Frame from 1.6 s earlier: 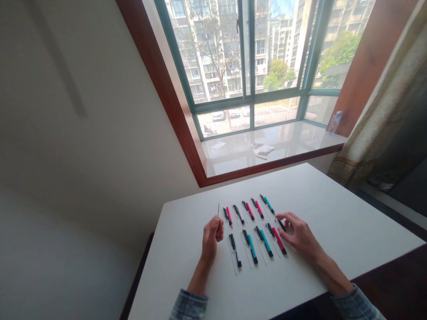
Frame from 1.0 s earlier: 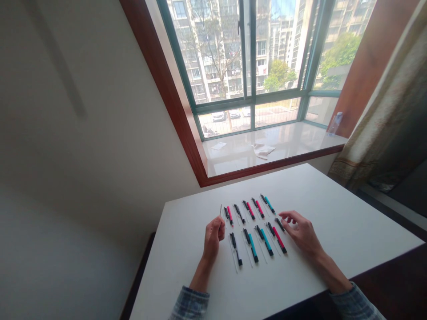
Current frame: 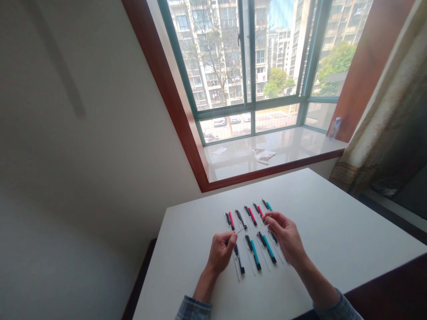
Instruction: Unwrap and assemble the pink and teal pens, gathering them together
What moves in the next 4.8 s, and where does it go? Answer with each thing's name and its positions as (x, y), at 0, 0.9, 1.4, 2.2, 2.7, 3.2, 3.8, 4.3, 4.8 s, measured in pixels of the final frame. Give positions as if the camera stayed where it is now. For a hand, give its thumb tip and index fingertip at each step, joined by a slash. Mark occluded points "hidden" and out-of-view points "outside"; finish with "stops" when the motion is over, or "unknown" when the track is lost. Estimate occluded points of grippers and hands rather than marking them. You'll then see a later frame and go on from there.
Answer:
left hand: (236, 233)/(226, 247) (237, 231)/(229, 245) (238, 231)/(229, 245) (237, 231)/(230, 244) (238, 231)/(229, 244) (237, 231)/(229, 245) (238, 232)/(231, 246) (237, 231)/(229, 244) (244, 238)/(235, 253)
right hand: (267, 217)/(263, 216) (278, 226)/(277, 226) (280, 226)/(277, 225) (282, 226)/(278, 222) (282, 227)/(279, 225) (282, 228)/(278, 225) (282, 228)/(278, 226) (278, 228)/(276, 228) (248, 240)/(244, 238)

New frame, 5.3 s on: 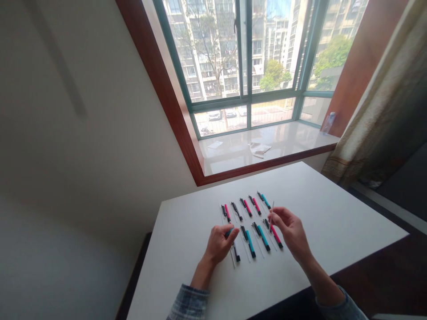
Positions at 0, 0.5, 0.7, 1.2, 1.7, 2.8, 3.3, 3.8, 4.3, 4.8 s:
thin ink refill: (272, 216) (278, 228) (281, 232) (280, 231) (279, 231) (280, 235) stops
teal pen barrel with black grip: (228, 233) (228, 232) (229, 232) (229, 231) (231, 231) (230, 225) (229, 217) (225, 212) (233, 221) (241, 223)
left hand: (238, 228)/(226, 240) (238, 228)/(226, 239) (238, 227)/(226, 238) (238, 228)/(227, 239) (238, 229)/(227, 239) (233, 225)/(228, 235) (226, 219)/(230, 221) (226, 215)/(226, 211) (225, 217)/(225, 214) (234, 222)/(234, 221)
right hand: (272, 213)/(269, 213) (281, 233)/(280, 232) (286, 239)/(284, 237) (284, 237)/(281, 236) (282, 235)/(281, 237) (293, 224)/(286, 213) (289, 225)/(279, 216) (290, 225)/(280, 218) (260, 232)/(256, 225) (246, 225)/(245, 222)

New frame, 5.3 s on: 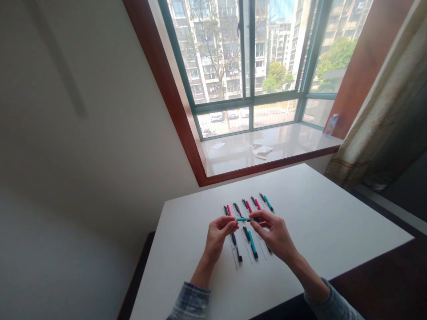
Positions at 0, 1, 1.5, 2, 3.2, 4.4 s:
teal pen barrel with black grip: (246, 220) (292, 224) (290, 225) (287, 229) (285, 232) (285, 232)
left hand: (235, 222)/(235, 220) (234, 220)/(233, 220) (234, 220)/(233, 221) (235, 220)/(233, 221) (246, 238)/(244, 238) (230, 219)/(235, 216)
right hand: (251, 221)/(248, 218) (295, 228)/(296, 227) (292, 228)/(290, 224) (291, 233)/(287, 230) (250, 237)/(248, 240) (286, 232)/(287, 232)

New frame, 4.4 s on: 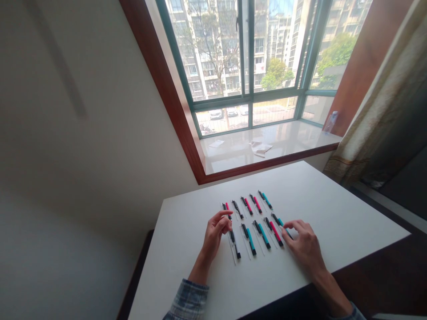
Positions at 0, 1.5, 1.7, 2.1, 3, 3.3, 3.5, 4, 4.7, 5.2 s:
left hand: (228, 217)/(233, 214) (215, 212)/(219, 213) (215, 211)/(217, 213) (211, 212)/(214, 213) (218, 194)/(218, 196) (216, 198)/(218, 198) (219, 199)/(220, 199) (219, 202)/(221, 203) (225, 198)/(226, 203) (221, 207)/(221, 198)
right hand: (284, 229)/(285, 229) (277, 205)/(274, 202) (278, 203)/(276, 201) (251, 180)/(248, 179) (237, 190)/(232, 192) (238, 189)/(234, 189) (236, 191)/(232, 192) (232, 196)/(228, 197) (226, 201)/(227, 203) (229, 199)/(225, 197)

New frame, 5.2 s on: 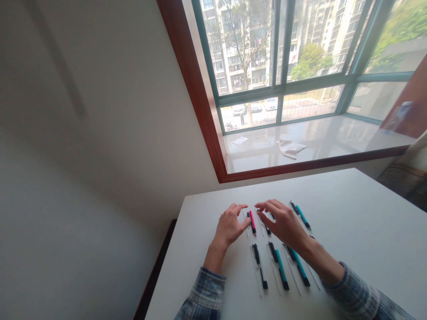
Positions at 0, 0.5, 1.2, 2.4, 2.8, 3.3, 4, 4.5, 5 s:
left hand: (249, 218)/(249, 207) (251, 221)/(250, 211) (250, 216)/(252, 208) (254, 213)/(254, 210) (256, 215)/(254, 210) (254, 214)/(252, 205) (253, 212)/(250, 201) (253, 211)/(251, 203) (245, 203)/(243, 201)
right hand: (261, 212)/(256, 209) (262, 213)/(256, 211) (262, 212)/(255, 209) (262, 210)/(258, 209) (263, 209)/(265, 219) (261, 211)/(263, 218) (260, 213)/(261, 220) (253, 221)/(256, 226) (253, 232)/(251, 235)

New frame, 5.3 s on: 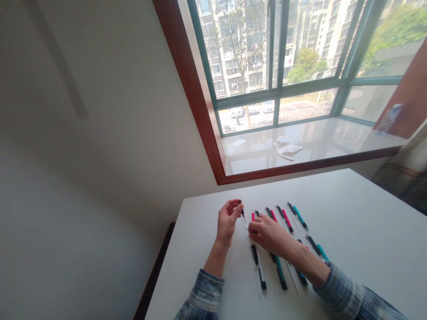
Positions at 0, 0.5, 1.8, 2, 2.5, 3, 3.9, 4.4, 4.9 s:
black pen top with clip: (242, 212) (242, 211) (234, 207) (234, 207) (237, 205) (247, 212) (239, 204) (237, 204) (232, 202)
pink pen barrel with black grip: (253, 219) (250, 221) (237, 209) (237, 210) (240, 211) (251, 211) (242, 203) (241, 203) (236, 201)
left hand: (243, 205)/(241, 202) (243, 205)/(241, 202) (236, 202)/(235, 202) (236, 203)/(236, 202) (241, 205)/(240, 202) (253, 213)/(254, 210) (245, 207)/(243, 202) (243, 206)/(241, 201) (237, 203)/(235, 199)
right hand: (252, 233)/(253, 237) (255, 231)/(253, 232) (252, 229)/(246, 233) (252, 232)/(248, 234) (256, 223)/(249, 223) (260, 210)/(256, 209) (253, 229)/(242, 232) (250, 233)/(247, 236) (256, 225)/(254, 232)

